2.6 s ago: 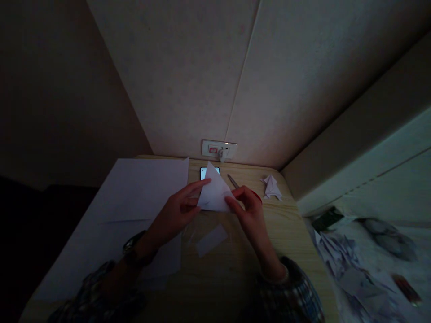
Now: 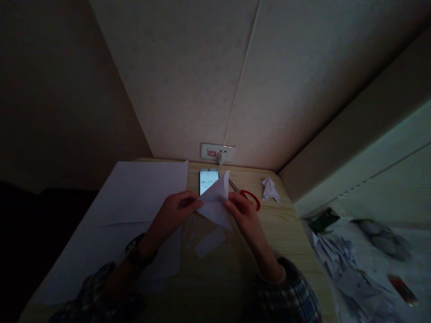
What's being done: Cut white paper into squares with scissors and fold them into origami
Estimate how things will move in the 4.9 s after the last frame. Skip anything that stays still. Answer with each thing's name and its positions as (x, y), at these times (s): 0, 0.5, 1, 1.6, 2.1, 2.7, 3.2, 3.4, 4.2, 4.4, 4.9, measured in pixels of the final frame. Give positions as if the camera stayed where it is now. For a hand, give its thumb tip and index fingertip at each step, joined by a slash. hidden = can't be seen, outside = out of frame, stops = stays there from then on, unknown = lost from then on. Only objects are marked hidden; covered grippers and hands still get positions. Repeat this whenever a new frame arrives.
folded white paper square: (217, 202) (215, 201) (211, 200) (212, 203) (215, 207) (211, 212) (210, 215) (213, 209) (202, 219) (199, 221) (197, 226)
left hand: (205, 202)/(202, 207) (209, 208)/(210, 204) (212, 209)/(210, 204) (213, 211)/(211, 204) (211, 211)/(211, 210) (208, 206)/(202, 211) (205, 205)/(202, 204) (204, 211)/(203, 205) (207, 209)/(207, 203) (204, 200)/(201, 202) (195, 191)/(192, 197)
right hand: (223, 199)/(222, 206) (220, 201)/(220, 206) (219, 201)/(219, 205) (220, 202)/(220, 207) (222, 200)/(222, 209) (217, 203)/(219, 214) (216, 205)/(220, 215) (221, 201)/(223, 211) (210, 211)/(213, 222) (207, 213)/(210, 224) (203, 217)/(208, 227)

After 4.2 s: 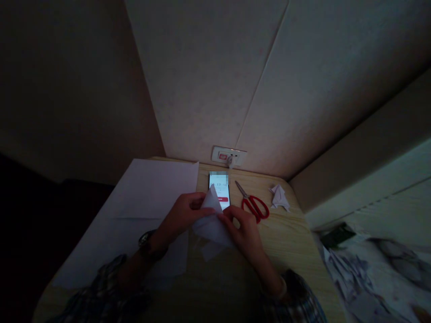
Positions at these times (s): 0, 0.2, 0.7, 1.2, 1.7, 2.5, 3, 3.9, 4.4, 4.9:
folded white paper square: (211, 221) (209, 222) (206, 228) (214, 220) (225, 211) (211, 224) (206, 229) (212, 207) (208, 202) (205, 204)
left hand: (217, 211)/(217, 205) (214, 202)/(211, 204) (206, 193)/(202, 198) (213, 204)/(207, 208) (214, 208)/(210, 210) (213, 201)/(208, 204) (208, 197)/(204, 199) (208, 199)/(210, 195) (203, 196)/(207, 186) (201, 195)/(204, 186)
right hand: (219, 214)/(221, 225) (216, 215)/(219, 227) (212, 219)/(216, 230) (223, 210)/(226, 223) (235, 204)/(238, 219) (218, 216)/(224, 229) (214, 220)/(221, 233) (254, 211)/(255, 210) (242, 215)/(242, 204) unknown

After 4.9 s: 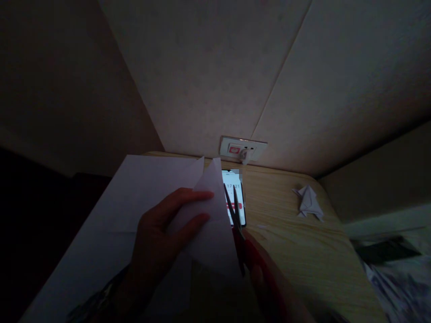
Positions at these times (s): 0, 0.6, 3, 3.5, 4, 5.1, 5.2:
folded white paper square: (212, 226) (219, 229) (230, 251) (234, 263) (235, 263) (221, 230) (221, 230)
red-handled scissors: (265, 217) (241, 234) hidden (252, 231) hidden (271, 203) (269, 203)
left hand: (206, 212)/(210, 197) (211, 216)/(218, 201) (226, 233)/(233, 211) (231, 242)/(239, 219) (230, 243)/(238, 220) (217, 215)/(222, 201) (218, 216)/(224, 202)

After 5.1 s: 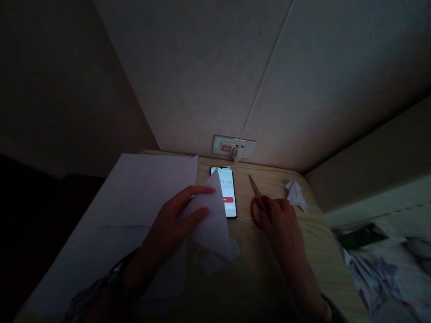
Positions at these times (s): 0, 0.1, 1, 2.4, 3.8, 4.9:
folded white paper square: (212, 218) (212, 219) (220, 224) (229, 230) (220, 217) (225, 220)
left hand: (209, 206)/(214, 193) (209, 206)/(215, 194) (210, 200)/(207, 182) (218, 216)/(220, 207) (207, 205)/(211, 201) (212, 203)/(212, 195)
right hand: (264, 210)/(264, 199) (264, 206)/(263, 199) (228, 222)/(233, 226) (254, 206)/(254, 213) (236, 220)/(241, 204) (243, 215)/(245, 207)

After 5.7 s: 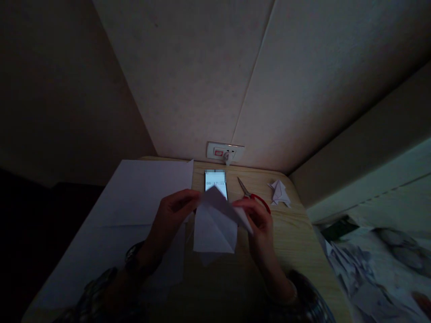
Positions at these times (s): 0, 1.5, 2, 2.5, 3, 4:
folded white paper square: (217, 222) (202, 213) (197, 214) (197, 213) (201, 218) (215, 232)
left hand: (201, 200)/(202, 202) (203, 196)/(200, 187) (200, 196)/(200, 188) (199, 196)/(199, 187) (204, 202)/(209, 194) (219, 234)/(227, 202)
right hand: (237, 208)/(233, 207) (213, 233)/(210, 209) (207, 239)/(204, 217) (207, 242)/(203, 227) (211, 235)/(208, 239) (221, 217)/(223, 222)

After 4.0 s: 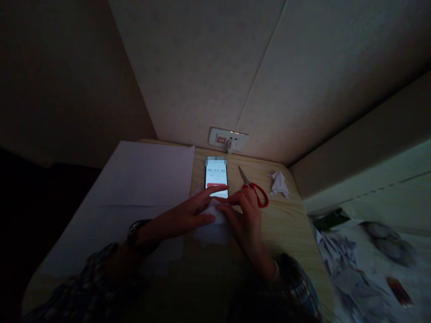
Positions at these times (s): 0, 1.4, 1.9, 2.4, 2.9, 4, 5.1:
folded white paper square: (216, 215) (220, 204) (208, 200) (211, 215) (216, 208) (216, 214) (220, 218)
left hand: (220, 217)/(229, 188) (215, 200)/(220, 199) (213, 188)/(214, 194) (215, 197)/(215, 206) (217, 195)/(224, 187) (217, 205)/(223, 187) (218, 208)/(226, 189)
right hand: (222, 202)/(224, 206) (240, 205)/(237, 206) (224, 212)/(219, 215) (218, 206)/(215, 210) (226, 197)/(223, 201) (227, 195)/(230, 200) (228, 195)/(229, 196)

